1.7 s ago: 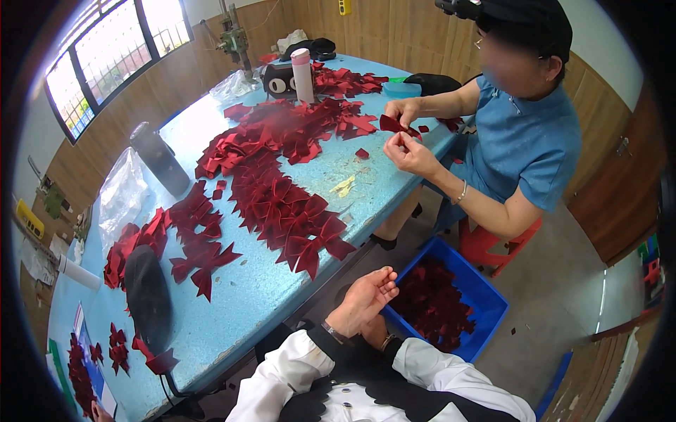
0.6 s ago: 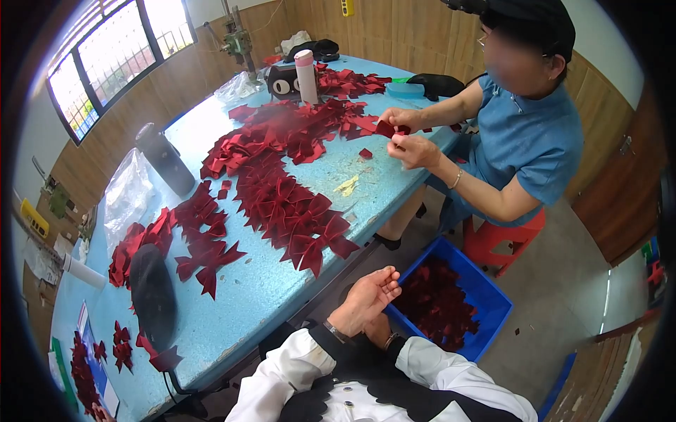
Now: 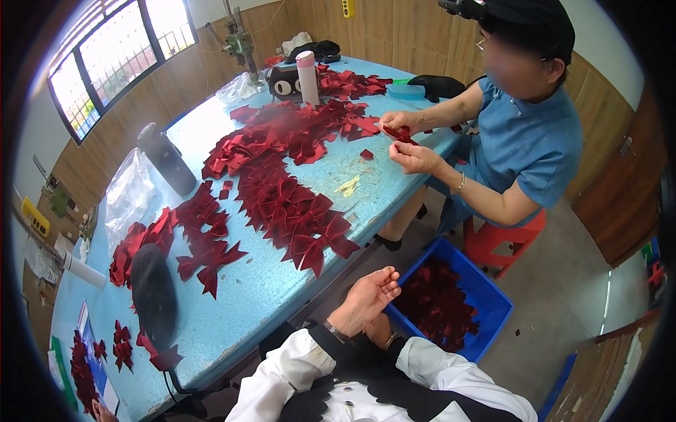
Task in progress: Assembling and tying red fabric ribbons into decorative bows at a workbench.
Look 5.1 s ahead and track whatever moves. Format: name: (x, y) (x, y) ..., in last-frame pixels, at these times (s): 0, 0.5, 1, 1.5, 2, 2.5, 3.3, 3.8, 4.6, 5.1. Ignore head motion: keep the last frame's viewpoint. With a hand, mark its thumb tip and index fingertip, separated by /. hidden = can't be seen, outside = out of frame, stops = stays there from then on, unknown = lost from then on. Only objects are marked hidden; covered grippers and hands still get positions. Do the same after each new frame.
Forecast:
left hand: (387, 268)/(392, 269) (387, 269)/(392, 270) (385, 266)/(391, 267) (387, 267)/(394, 268) (391, 271)/(396, 272) (393, 276)/(398, 277) (405, 295)/(411, 299) (412, 314)/(417, 318) (400, 284)/(408, 286) (401, 276)/(410, 279)

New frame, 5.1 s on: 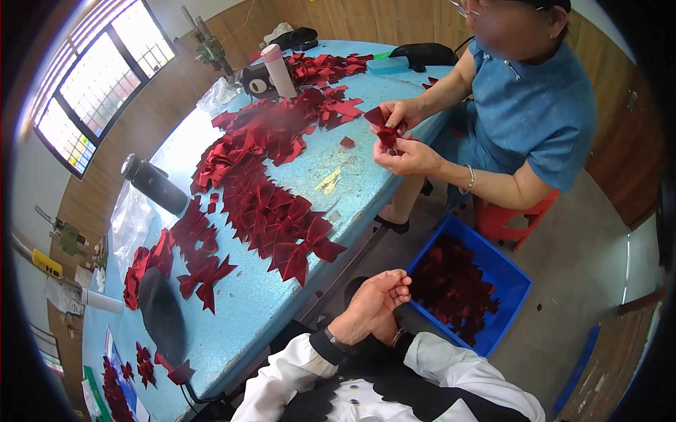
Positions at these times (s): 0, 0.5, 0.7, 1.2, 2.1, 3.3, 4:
left hand: (396, 274)/(406, 276) (418, 302)/(425, 306) (416, 318)/(421, 323) stops
right hand: (359, 306)/(355, 302) (363, 311)/(362, 311) (360, 310)/(361, 311) (358, 310)/(360, 312) stops

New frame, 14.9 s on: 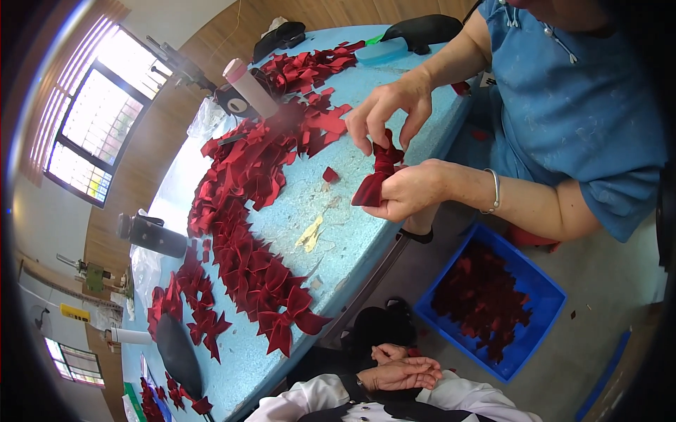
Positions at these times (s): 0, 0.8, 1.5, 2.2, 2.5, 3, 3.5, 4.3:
left hand: (424, 366)/(440, 367) (420, 365)/(433, 370) (412, 370)/(422, 372) (405, 375)/(414, 378) (405, 374)/(414, 378) (407, 373)/(415, 376) (402, 374)/(409, 378) (401, 367)/(408, 371)
right hand: (372, 349)/(377, 351) (371, 350)/(376, 351) (377, 344)/(377, 344) (416, 346)/(422, 343) (423, 359)/(432, 352) (422, 362)/(432, 354) (416, 365)/(426, 356) (387, 374)/(401, 375)

